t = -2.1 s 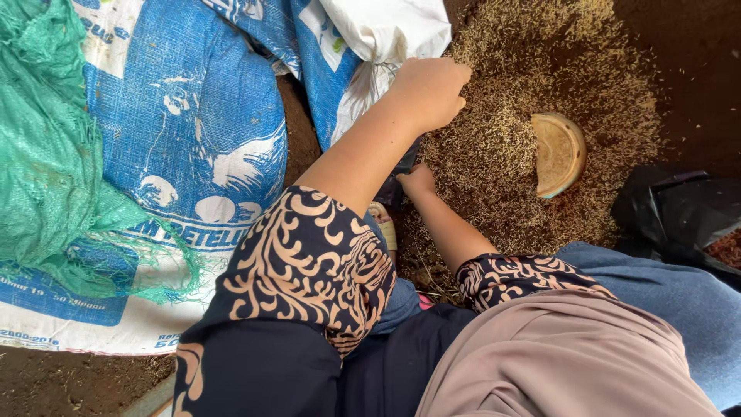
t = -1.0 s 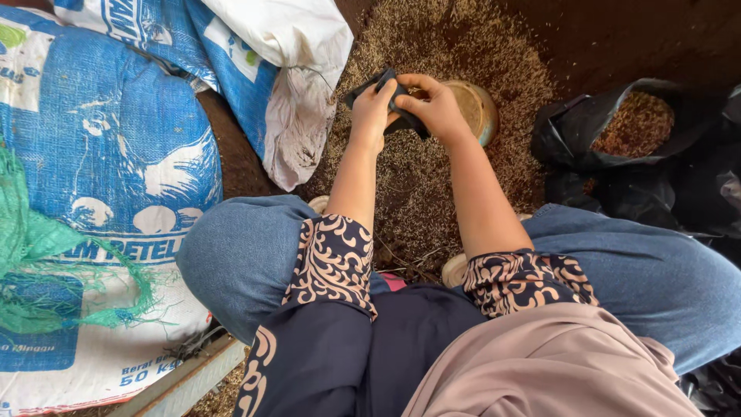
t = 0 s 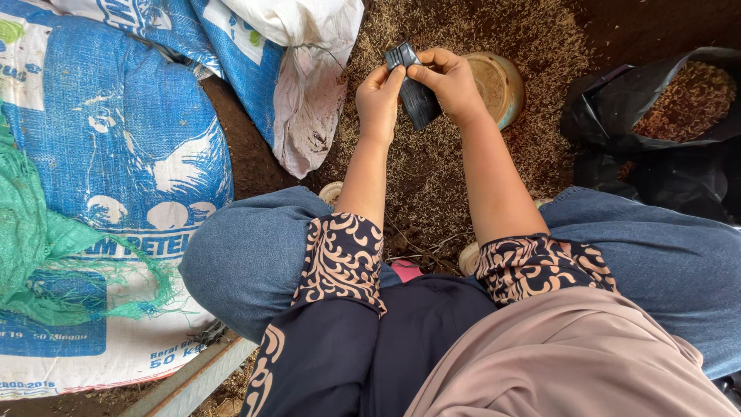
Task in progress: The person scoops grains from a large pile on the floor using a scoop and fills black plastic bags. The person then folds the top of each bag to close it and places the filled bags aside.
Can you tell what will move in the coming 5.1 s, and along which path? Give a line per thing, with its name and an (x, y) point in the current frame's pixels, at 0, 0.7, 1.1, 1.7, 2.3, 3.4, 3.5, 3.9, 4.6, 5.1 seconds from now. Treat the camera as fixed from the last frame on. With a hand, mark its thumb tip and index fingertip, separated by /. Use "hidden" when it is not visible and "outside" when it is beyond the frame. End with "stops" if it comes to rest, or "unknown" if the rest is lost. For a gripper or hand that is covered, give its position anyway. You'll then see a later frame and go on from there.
black plastic bag: (417, 93) (423, 75) (464, 54) (435, 84) (429, 26) (427, 86) (427, 89) (428, 90) (425, 77) (418, 73)
folded black plastic bag: hidden (386, 84) (370, 79) (309, 95) (322, 94) stops
left hand: (400, 67)/(404, 59) (377, 70)/(377, 72) (330, 81)/(332, 80) (365, 91)/(361, 68) (411, 73)/(412, 54) (429, 62)/(428, 52) (431, 63)/(428, 52) (432, 69)/(428, 55) (412, 60)/(413, 61) (414, 62)/(418, 65)
right hand: (412, 69)/(413, 63) (428, 53)/(423, 50) (511, 30)/(501, 32) (453, 44)/(448, 43) (409, 56)/(420, 58) (437, 48)/(433, 52) (436, 49)/(432, 53) (433, 50)/(432, 55) (435, 52)/(439, 56) (420, 54)/(426, 58)

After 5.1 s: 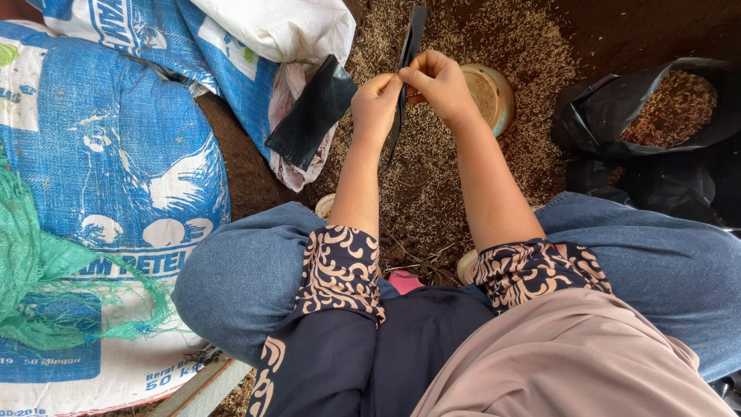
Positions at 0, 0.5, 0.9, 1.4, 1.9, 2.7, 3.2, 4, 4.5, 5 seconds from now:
black plastic bag: (404, 88) (411, 105) (417, 97) (413, 79) (432, 62) (421, 81) (417, 80) (417, 80) (401, 72) (408, 57)
left hand: (399, 77)/(403, 80) (399, 77)/(397, 77) (388, 78)/(386, 81) (389, 83)/(384, 89) (401, 106)/(410, 92) (406, 86)/(407, 80) (405, 79)/(407, 71) (403, 77)/(406, 69) (372, 78)/(371, 80) (391, 84)/(376, 90)
right hand: (404, 70)/(410, 73) (410, 68)/(415, 73) (435, 58)/(438, 61) (423, 84)/(422, 76) (438, 70)/(429, 67) (414, 65)/(418, 67) (412, 62)/(414, 68) (412, 64)/(411, 70) (429, 70)/(427, 73) (405, 94)/(408, 97)

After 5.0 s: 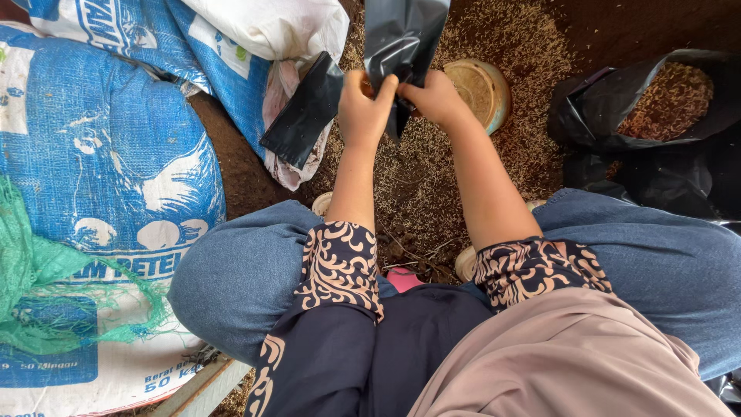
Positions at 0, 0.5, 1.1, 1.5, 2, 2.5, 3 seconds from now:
black plastic bag: (401, 52) (390, 60) (388, 86) (394, 118) (398, 103) (402, 100) (386, 116)
left hand: (385, 81)/(369, 86) (369, 95)/(369, 90) (341, 61)/(337, 66) (378, 82)/(369, 83) (358, 103)/(358, 93) (386, 102)/(378, 94) (345, 109)/(343, 100)
right hand: (398, 90)/(402, 93) (425, 85)/(428, 72) (433, 101)/(431, 82) (399, 105)/(394, 52) (443, 76)/(431, 61) (444, 74)/(434, 69) (412, 116)/(417, 109)

